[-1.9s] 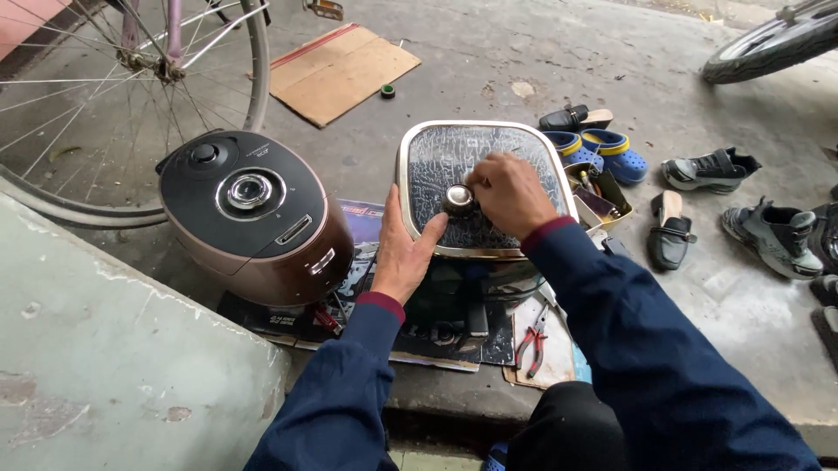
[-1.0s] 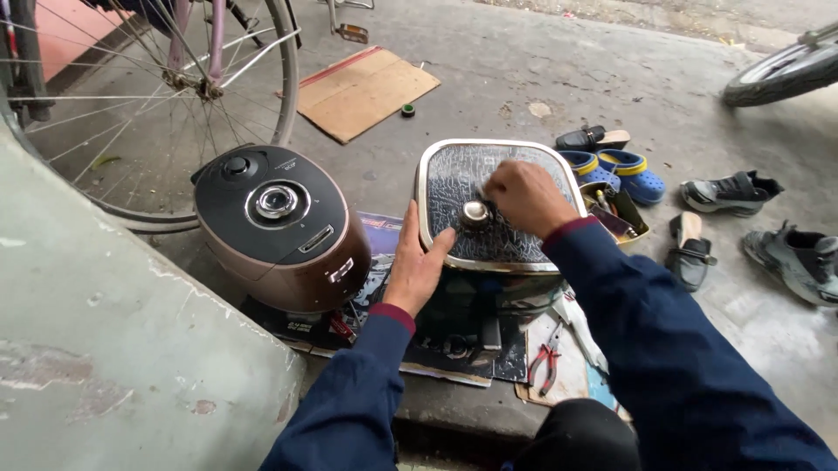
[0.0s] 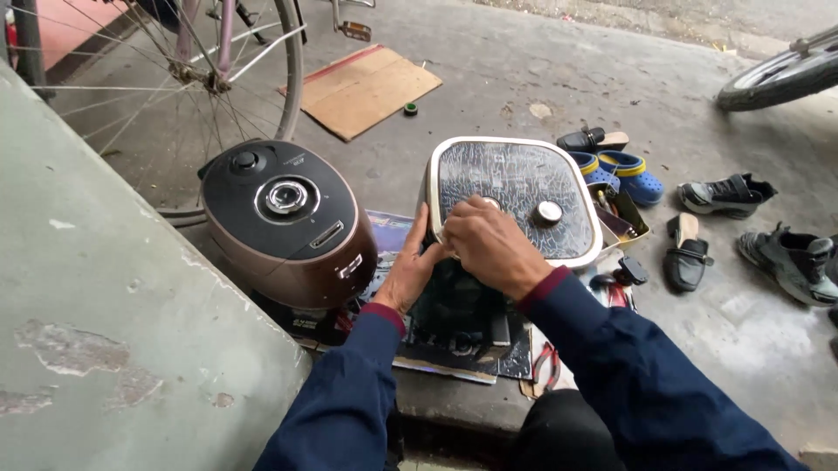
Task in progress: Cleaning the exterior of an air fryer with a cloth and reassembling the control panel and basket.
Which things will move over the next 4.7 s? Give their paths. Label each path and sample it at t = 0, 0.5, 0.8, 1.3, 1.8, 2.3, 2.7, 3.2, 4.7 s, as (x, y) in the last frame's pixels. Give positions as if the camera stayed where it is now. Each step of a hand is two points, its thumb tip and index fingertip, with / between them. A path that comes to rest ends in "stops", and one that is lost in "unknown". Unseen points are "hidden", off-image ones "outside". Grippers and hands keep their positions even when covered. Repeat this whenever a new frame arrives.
green air fryer with gold rim: (508, 235) (498, 233) (512, 223) (502, 236) (523, 242) (483, 229) (490, 238) (509, 307) (553, 339)
small white cloth: hidden hidden hidden (572, 237) (487, 359) (590, 244) (576, 230) (576, 341) (593, 339)
left hand: (453, 239)/(428, 199) (455, 237)/(428, 204) (467, 231)/(429, 200) (449, 237)/(416, 211) (466, 321)/(448, 297) (460, 155)/(406, 145) (473, 139)/(426, 148) (444, 231)/(421, 210) (547, 254)/(489, 207)
right hand: (453, 238)/(455, 242) (450, 149)/(447, 153) (526, 149)/(522, 150) (578, 245)/(576, 239) (497, 362)/(497, 360) (596, 241)/(596, 236) (574, 237)/(571, 234) (576, 367)/(574, 357) (601, 363)/(606, 339)

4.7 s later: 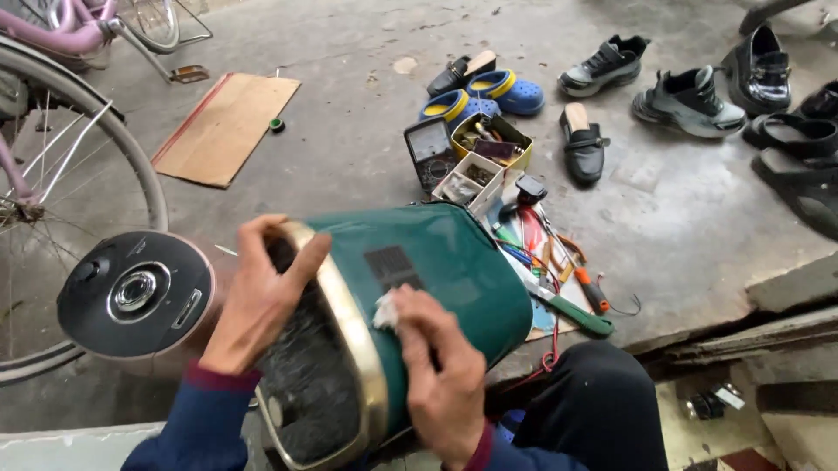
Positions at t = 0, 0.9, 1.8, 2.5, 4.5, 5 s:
green air fryer with gold rim: (393, 314) (395, 335) (336, 336) (329, 366) hidden (385, 353)
small white cloth: (386, 310) (535, 268) (512, 317) (503, 324) hidden (540, 277)
left hand: (326, 247)/(282, 221) (294, 295)/(257, 243) (180, 357)/(165, 297) (142, 419)/(131, 346) unknown
right hand: (404, 329)/(398, 304) (540, 280)/(540, 269) (523, 317)/(506, 308) (481, 326)/(474, 321) (501, 301)/(492, 302) (541, 290)/(541, 268)

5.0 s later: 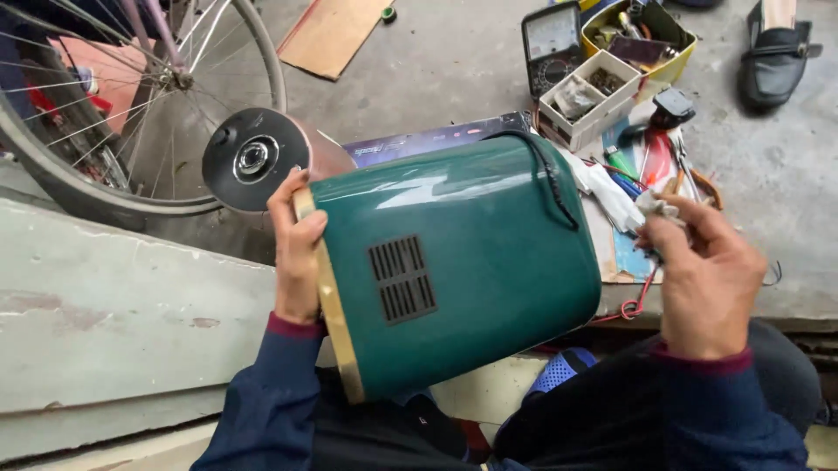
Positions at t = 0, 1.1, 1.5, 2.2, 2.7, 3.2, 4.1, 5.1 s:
green air fryer with gold rim: (445, 262) (444, 258) (441, 255) (452, 245) (440, 246) (443, 242) (452, 244) (431, 259)
small white cloth: (655, 209) (560, 225) (524, 232) (451, 274) (576, 233) (560, 228) (406, 292) (390, 333)
left hand: (311, 222)/(307, 174) (333, 194)/(315, 153) (344, 178)/(322, 140) (336, 177)/(329, 139) (336, 178)/(327, 138) (354, 164)/(329, 133) (348, 169)/(335, 141) (316, 176)/(334, 150)
right hand: (652, 226)/(660, 198) (480, 233)/(477, 184) (527, 237)/(524, 197) (451, 312)/(446, 277) (574, 250)/(576, 238) (559, 244)/(554, 240) (418, 313)/(408, 288) (321, 223)/(323, 221)

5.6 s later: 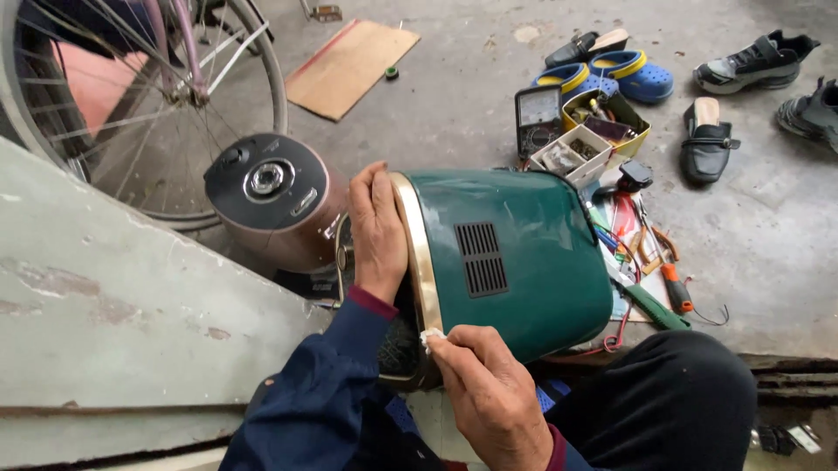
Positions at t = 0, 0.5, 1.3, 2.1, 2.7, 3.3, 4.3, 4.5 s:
small white cloth: (431, 339) hidden hidden (543, 193) (455, 193) (469, 200) (535, 210) (482, 228)
left hand: (382, 183)/(385, 168) (387, 175)/(385, 168) (400, 182)/(380, 171) (393, 189)/(374, 174) (392, 196)/(378, 178) (387, 193)/(376, 177) (385, 186)/(372, 173) (384, 187)/(372, 172)
right hand: (433, 355)/(433, 340) (413, 206)/(420, 209) (484, 180)/(479, 186) (545, 202)/(541, 201) (460, 211)/(453, 208) (477, 213)/(476, 215) (541, 222)/(537, 222) (492, 238)/(489, 239)

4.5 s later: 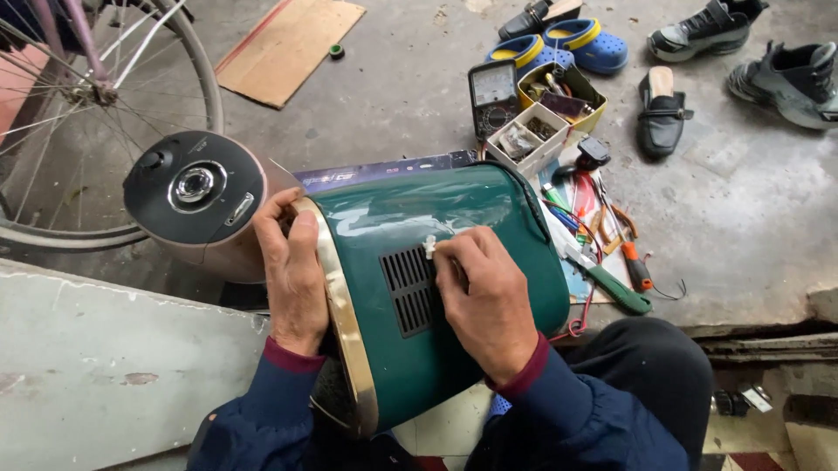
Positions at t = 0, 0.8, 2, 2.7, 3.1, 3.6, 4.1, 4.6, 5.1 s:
green air fryer with gold rim: (422, 288) (417, 286) (424, 288) (420, 290) (420, 298) (408, 298) (401, 278) (404, 294) (376, 217)
small white cloth: (431, 246) (495, 237) (449, 300) (456, 314) (398, 241) (366, 361) (389, 179) (433, 303) (453, 106)
left hand: (313, 209)/(302, 189) (318, 203)/(307, 185) (303, 215)/(304, 192) (291, 233)/(295, 202) (299, 226)/(294, 201) (301, 218)/(300, 198) (333, 183)/(328, 161) (298, 208)/(306, 215) (275, 182)/(285, 195)
right hand: (442, 257)/(438, 258) (497, 252)/(495, 251) (458, 318)/(456, 306) (460, 345)/(456, 318) (407, 242)/(404, 244) (373, 363)/(362, 362) (399, 194)/(402, 189) (439, 313)/(441, 306) (455, 99)/(455, 97)

